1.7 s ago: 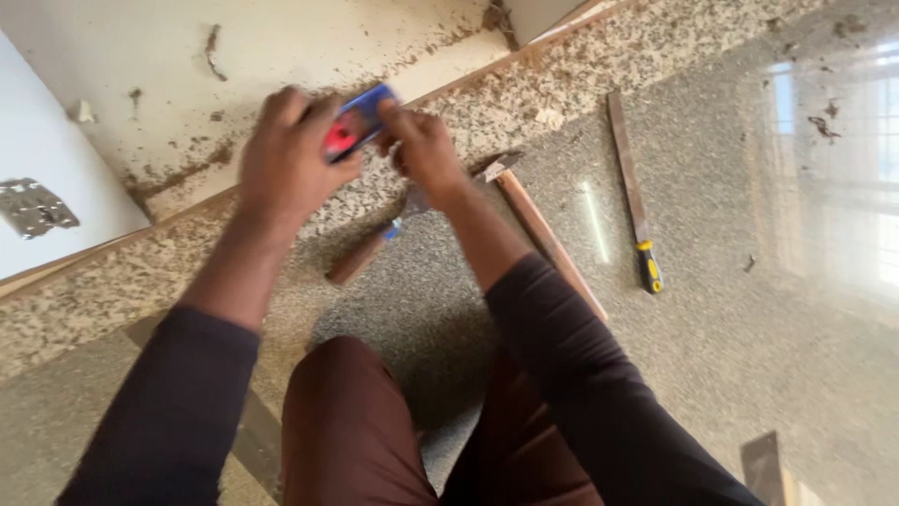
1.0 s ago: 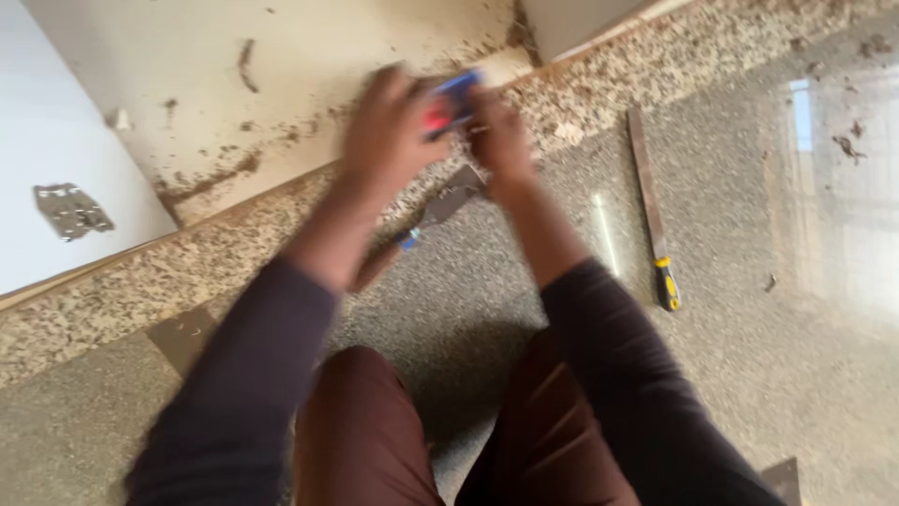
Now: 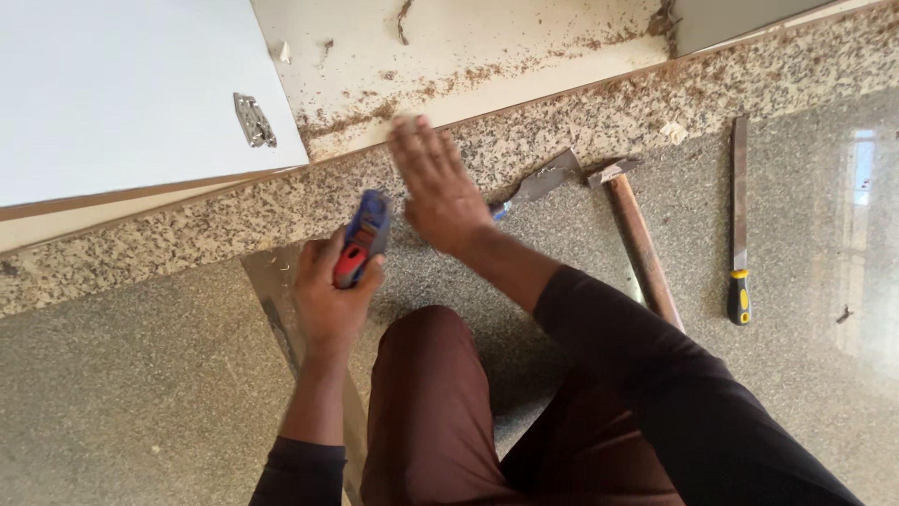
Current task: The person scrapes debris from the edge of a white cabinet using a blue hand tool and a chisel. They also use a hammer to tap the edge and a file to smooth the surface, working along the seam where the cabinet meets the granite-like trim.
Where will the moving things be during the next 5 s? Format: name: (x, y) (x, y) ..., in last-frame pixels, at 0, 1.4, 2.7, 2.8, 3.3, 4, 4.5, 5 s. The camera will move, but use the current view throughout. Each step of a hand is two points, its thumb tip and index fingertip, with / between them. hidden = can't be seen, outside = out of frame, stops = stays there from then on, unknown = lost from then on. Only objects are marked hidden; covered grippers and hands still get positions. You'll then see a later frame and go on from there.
blue and red hand plane: (361, 242) (543, 131) (402, 207) (410, 191) (404, 185) (420, 189) (603, 117) (730, 25)
left hand: (379, 259)/(347, 226) (538, 160)/(527, 115) (408, 226)/(388, 201) (417, 212)/(397, 186) (411, 199)/(386, 174) (432, 202)/(413, 196) (587, 118)/(588, 98) (705, 71)/outside
right hand: (430, 187)/(398, 125) (635, 89)/(589, 123) (569, 205)/(574, 219) (607, 219)/(608, 227) (516, 219)/(515, 170) (631, 141)/(701, 107) (703, 48)/outside (744, 42)/(739, 72)

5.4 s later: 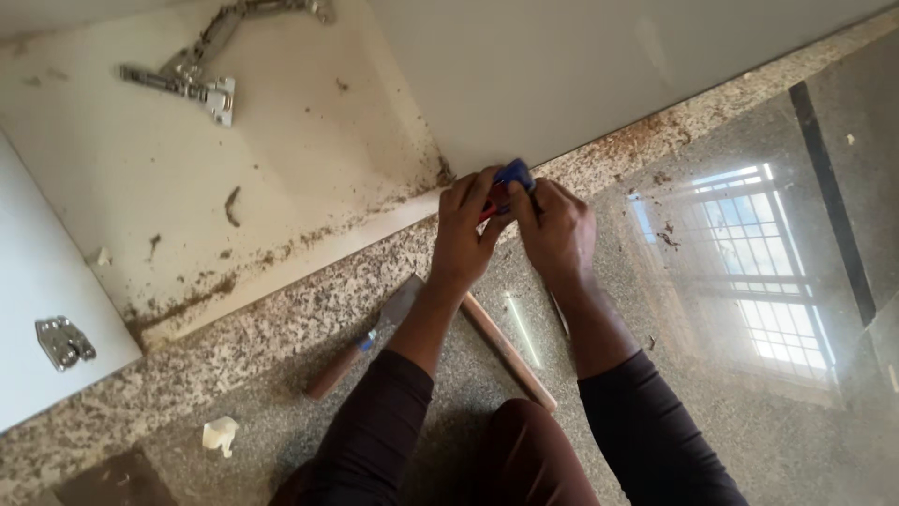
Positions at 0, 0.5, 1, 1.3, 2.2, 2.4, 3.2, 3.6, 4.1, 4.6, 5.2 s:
blue and red hand plane: (506, 188) (518, 191) (526, 168) (538, 159) (533, 175) (637, 135) (498, 189) (508, 189) (504, 161) (434, 181) (482, 185)
left hand: (513, 217)/(498, 171) (530, 209)/(511, 159) (544, 192)/(526, 139) (541, 198)/(515, 142) (561, 187)/(518, 161) (629, 182)/(584, 131) (531, 195)/(488, 171) (542, 203)/(497, 171) (522, 181)/(479, 157) (458, 197)/(426, 164) (501, 208)/(475, 165)
right hand: (522, 191)/(528, 211) (537, 179)/(539, 193) (561, 157)/(565, 177) (549, 173)/(555, 197) (566, 161)/(577, 198) (651, 136)/(641, 184) (525, 176)/(534, 207) (537, 175)/(550, 214) (559, 186)/(547, 205) (502, 192)/(509, 199) (539, 184)/(532, 195)

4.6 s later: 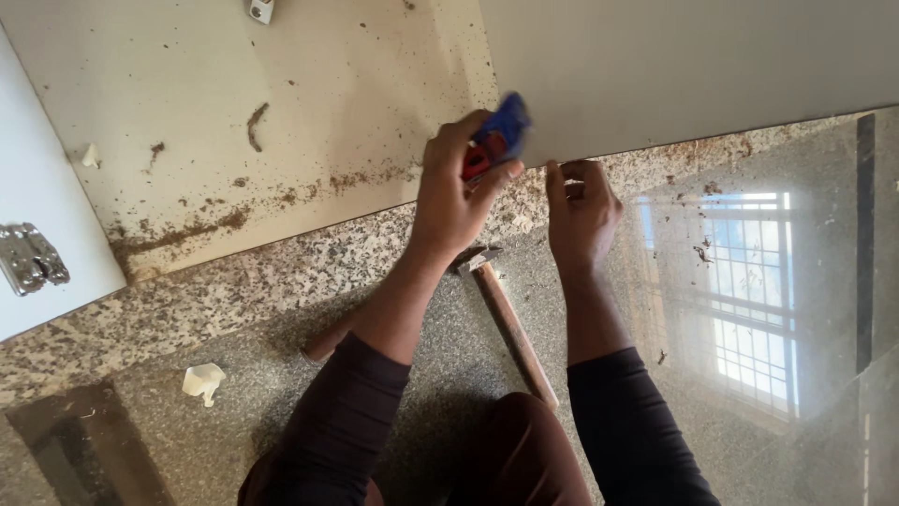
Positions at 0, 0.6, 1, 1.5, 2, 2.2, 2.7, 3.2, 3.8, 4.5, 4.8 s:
blue and red hand plane: (494, 139) (544, 155) (574, 159) (673, 135) (660, 138) (776, 107) outside outside outside (770, 114) (871, 98)
left hand: (519, 164)/(489, 117) (559, 186)/(543, 130) (596, 188)/(583, 122) (678, 181)/(680, 93) (677, 170)/(667, 91) (759, 172)/(770, 71) outside outside (890, 161)/outside (754, 174)/(775, 59) (822, 173)/(860, 48)
right hand: (557, 168)/(562, 176) (615, 167)/(599, 178) (621, 150)/(614, 189) (715, 126)/(697, 159) (706, 123)/(697, 171) (840, 105)/(800, 167) outside outside outside (803, 118)/(776, 130) outside/(872, 125)

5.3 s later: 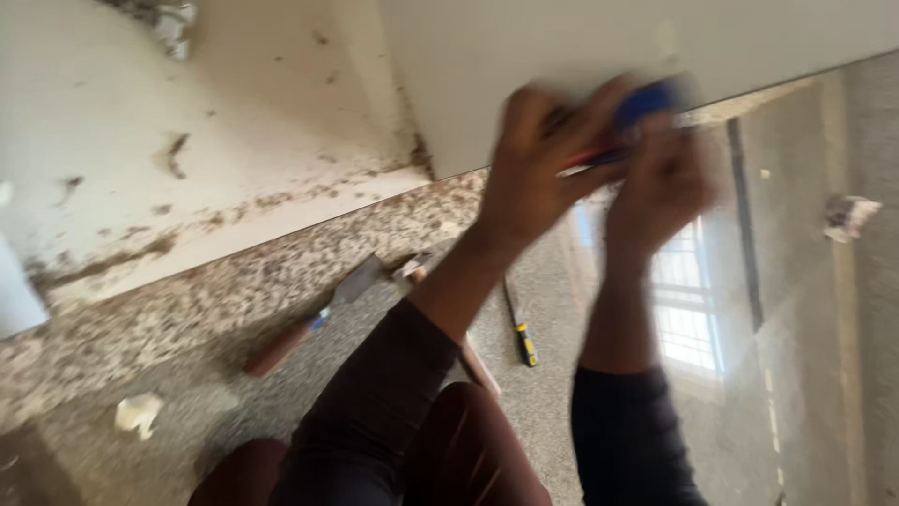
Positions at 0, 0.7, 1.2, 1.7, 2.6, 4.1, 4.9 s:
blue and red hand plane: (621, 126) (894, 37) outside (898, 50) (637, 128) (852, 64) outside
left hand: (624, 176)/(610, 97) (792, 144)/(821, 24) (866, 132)/outside (837, 126)/outside (715, 155)/(695, 47) outside outside
right hand: (659, 117)/(656, 143) outside outside (766, 93)/(749, 100) (710, 96)/(700, 146) outside/(885, 67) outside

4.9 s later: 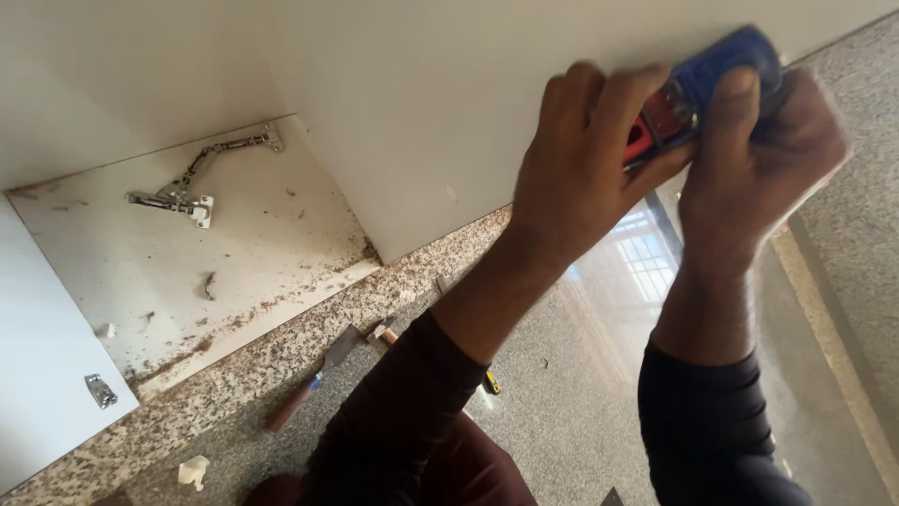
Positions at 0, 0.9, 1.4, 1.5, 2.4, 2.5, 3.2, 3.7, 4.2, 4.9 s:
blue and red hand plane: (691, 101) (743, 91) (772, 53) (753, 78) outside (841, 6) (499, 197) (688, 99) (773, 47) (725, 84)
left hand: (659, 178)/(627, 109) (683, 168)/(654, 92) (716, 153)/(691, 71) (716, 150)/(696, 62) (866, 65)/outside (796, 92)/outside (536, 217)/(497, 166) (700, 158)/(697, 47) (766, 122)/(749, 18) (782, 105)/(765, 3)
right hand: (714, 118)/(699, 142) (729, 121)/(736, 120) (775, 94)/(751, 134) (785, 81)/(751, 131) outside (847, 27)/(831, 72) (522, 189)/(529, 215) (737, 86)/(707, 130) (845, 21)/(800, 91) (782, 29)/(765, 106)

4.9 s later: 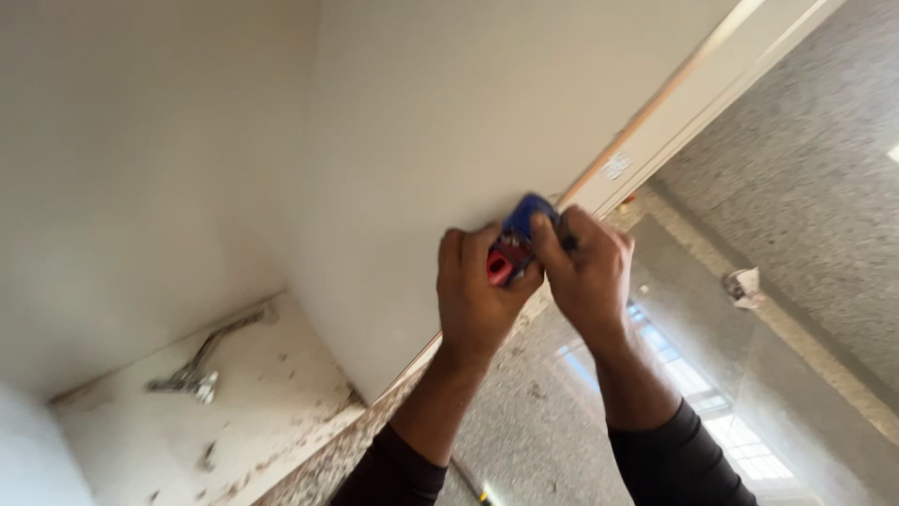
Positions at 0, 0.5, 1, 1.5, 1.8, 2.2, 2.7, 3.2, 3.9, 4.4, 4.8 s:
blue and red hand plane: (517, 242) (507, 244) (540, 197) (618, 118) (594, 163) (512, 239) (513, 217) (436, 299) (355, 386) (324, 462) outside
left hand: (549, 248)/(503, 208) (540, 245)/(492, 201) (573, 219)/(523, 170) (637, 159)/(591, 108) (627, 188)/(576, 126) (548, 238)/(503, 191) (554, 235)/(509, 182) (595, 146)/(565, 108) (349, 365)/(349, 377) (317, 444)/(317, 454) outside
right hand: (538, 208)/(556, 245) (536, 200)/(546, 232) (566, 157)/(579, 193) (643, 121)/(658, 118) (636, 139)/(659, 136) (541, 189)/(551, 215) (565, 200)/(565, 210) (699, 97)/(722, 91) (590, 246)/(547, 195) (474, 365)/(428, 344) (437, 407)/(407, 383)

